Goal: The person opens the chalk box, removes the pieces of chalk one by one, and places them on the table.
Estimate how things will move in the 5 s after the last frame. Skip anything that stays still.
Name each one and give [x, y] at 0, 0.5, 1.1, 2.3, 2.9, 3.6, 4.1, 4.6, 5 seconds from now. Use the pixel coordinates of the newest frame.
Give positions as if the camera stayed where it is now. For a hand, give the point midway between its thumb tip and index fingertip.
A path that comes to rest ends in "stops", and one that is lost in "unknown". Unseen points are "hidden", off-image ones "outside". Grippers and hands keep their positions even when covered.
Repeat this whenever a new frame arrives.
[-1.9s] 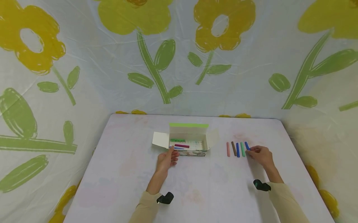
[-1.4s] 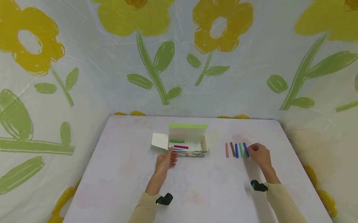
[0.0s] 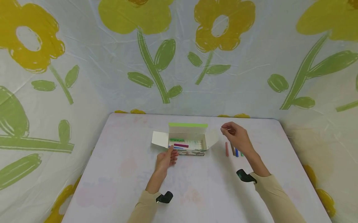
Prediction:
magenta chalk stick: [181, 145] [181, 145] [181, 145] [181, 145] [180, 143] [179, 142] [185, 139] [194, 139] [206, 134]
right hand: [228, 128] [214, 131] [198, 139] [185, 143] [185, 144] [184, 144] [190, 142] [198, 138] [210, 134]

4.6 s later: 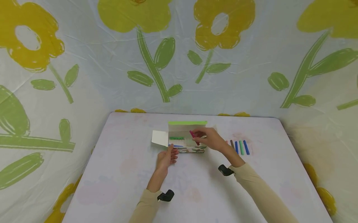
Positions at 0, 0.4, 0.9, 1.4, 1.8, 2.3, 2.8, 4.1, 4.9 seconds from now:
magenta chalk stick: [194, 138] [205, 133] [226, 130] [230, 137] [226, 144] [222, 147] stops
right hand: [198, 137] [210, 133] [232, 128] [237, 135] [231, 142] [227, 146] [225, 148] [208, 131] [187, 140]

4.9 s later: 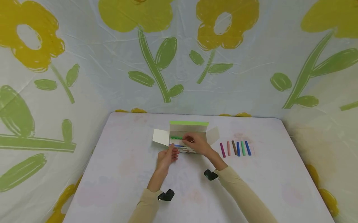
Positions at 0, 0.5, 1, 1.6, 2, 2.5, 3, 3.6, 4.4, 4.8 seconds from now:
light blue chalk stick: [179, 146] [179, 146] [178, 145] [177, 143] [176, 142] [181, 139] [189, 138] [206, 133] [235, 130] [243, 134]
right hand: [188, 141] [185, 144] [183, 144] [182, 145] [181, 145] [187, 141] [195, 139] [212, 134] [241, 130] [249, 134]

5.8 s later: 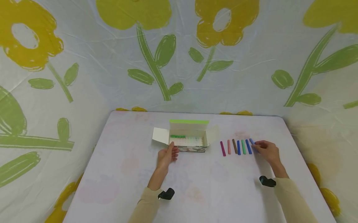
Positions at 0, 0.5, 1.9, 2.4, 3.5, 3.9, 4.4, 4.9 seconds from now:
yellow chalk stick: hidden hidden hidden hidden hidden [182, 143] [187, 139] [197, 136]
right hand: [261, 145] [260, 142] [198, 134] [186, 142] [189, 146] [187, 144] [190, 140] [198, 133]

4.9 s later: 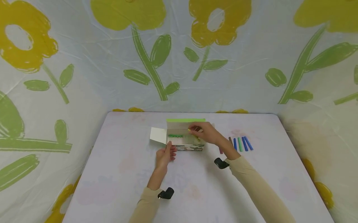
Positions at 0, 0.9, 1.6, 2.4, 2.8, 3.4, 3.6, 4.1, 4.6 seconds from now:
yellow chalk stick: [194, 134] [232, 130] [254, 141] [253, 145] [252, 148] stops
right hand: [195, 132] [236, 125] [259, 135] [260, 139] [249, 126] [220, 121] [210, 124] [186, 137] [180, 142]

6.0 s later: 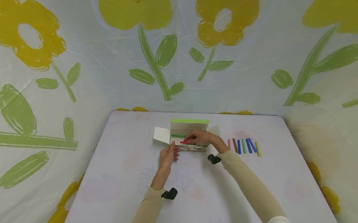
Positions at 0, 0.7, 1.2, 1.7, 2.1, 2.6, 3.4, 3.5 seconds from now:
red chalk stick: [187, 142] [205, 133] [231, 135] [252, 140] [261, 146] [262, 149] stops
right hand: [191, 142] [210, 132] [237, 135] [258, 139] [267, 145] [269, 150] [262, 133] [258, 130]

